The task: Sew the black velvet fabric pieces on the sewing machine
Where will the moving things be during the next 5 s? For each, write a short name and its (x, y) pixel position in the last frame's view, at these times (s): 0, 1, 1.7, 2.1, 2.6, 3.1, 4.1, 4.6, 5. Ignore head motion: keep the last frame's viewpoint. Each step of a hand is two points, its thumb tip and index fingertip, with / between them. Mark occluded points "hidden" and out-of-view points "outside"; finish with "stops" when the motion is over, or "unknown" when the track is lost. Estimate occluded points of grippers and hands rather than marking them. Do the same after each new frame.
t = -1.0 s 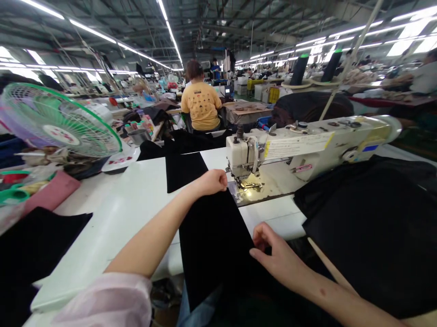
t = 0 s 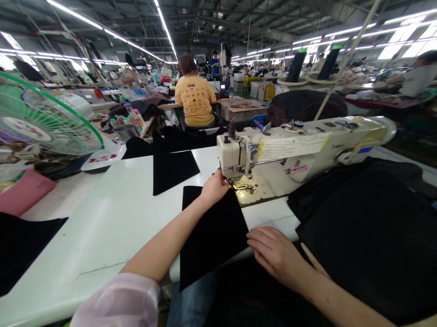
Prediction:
black velvet fabric piece: (213, 232) (202, 181) (190, 171) (162, 166) (163, 171) stops
black velvet fabric piece: hidden hidden (363, 223) (363, 223) (391, 234) (431, 253) hidden hidden (187, 299)
left hand: (226, 185)/(225, 180) (228, 200)/(234, 199) (202, 189)/(211, 181) (181, 181)/(186, 175) (241, 222)/(246, 210) (286, 252)/(298, 212) unknown
right hand: (257, 248)/(244, 246) (238, 198)/(233, 198) (322, 223)/(319, 216) (332, 241)/(337, 247) (342, 254)/(343, 258) (360, 264)/(363, 264) unknown

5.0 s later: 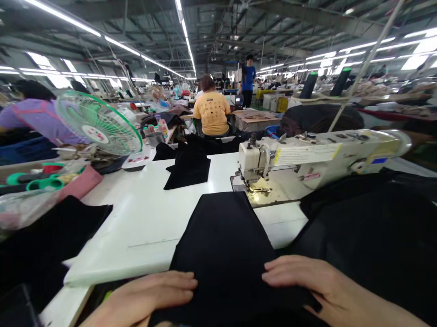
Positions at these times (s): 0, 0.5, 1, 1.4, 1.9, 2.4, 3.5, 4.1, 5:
black velvet fabric piece: (225, 254) (224, 218) (233, 227) (247, 228) (248, 228) (252, 229) (227, 234) (231, 229) (233, 227)
right hand: (293, 291)/(265, 280) (245, 203)/(249, 205) (259, 209)/(258, 208) (283, 211)/(280, 211) (286, 210)/(289, 207) (288, 208)/(289, 204) (266, 244)/(266, 247) (270, 241)/(264, 245) (270, 240)/(264, 244)

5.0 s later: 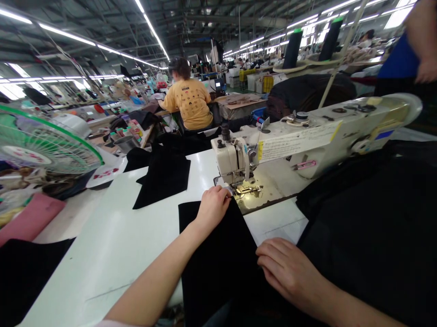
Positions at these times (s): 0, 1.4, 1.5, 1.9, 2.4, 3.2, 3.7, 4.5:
black velvet fabric piece: (217, 254) (219, 254) (219, 256) (218, 251) (218, 248) (208, 208) (199, 183) (157, 179)
left hand: (228, 198)/(230, 199) (226, 197)/(226, 201) (227, 196)/(226, 199) (229, 193)/(231, 198) (229, 191)/(229, 196) (240, 239)/(250, 231) (228, 201)/(235, 199) (174, 187)/(173, 182)
right hand: (265, 263)/(258, 270) (265, 263)/(259, 268) (266, 263)/(259, 268) (266, 259)/(259, 264) (265, 258)/(258, 262) (256, 233)/(244, 229) (243, 202)/(236, 201) (351, 289)/(339, 274)

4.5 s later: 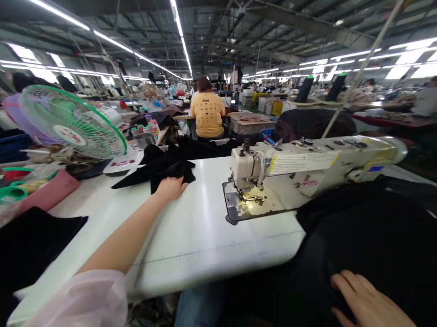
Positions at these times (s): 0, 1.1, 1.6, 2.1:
black velvet fabric piece: (173, 174) (173, 204) stops
black velvet fabric piece: (369, 254) (295, 252) (261, 258) (230, 264)
left hand: (188, 183)/(186, 178) (278, 198)/(270, 208) unknown
right hand: (338, 294)/(329, 280) (342, 242)/(334, 217) unknown

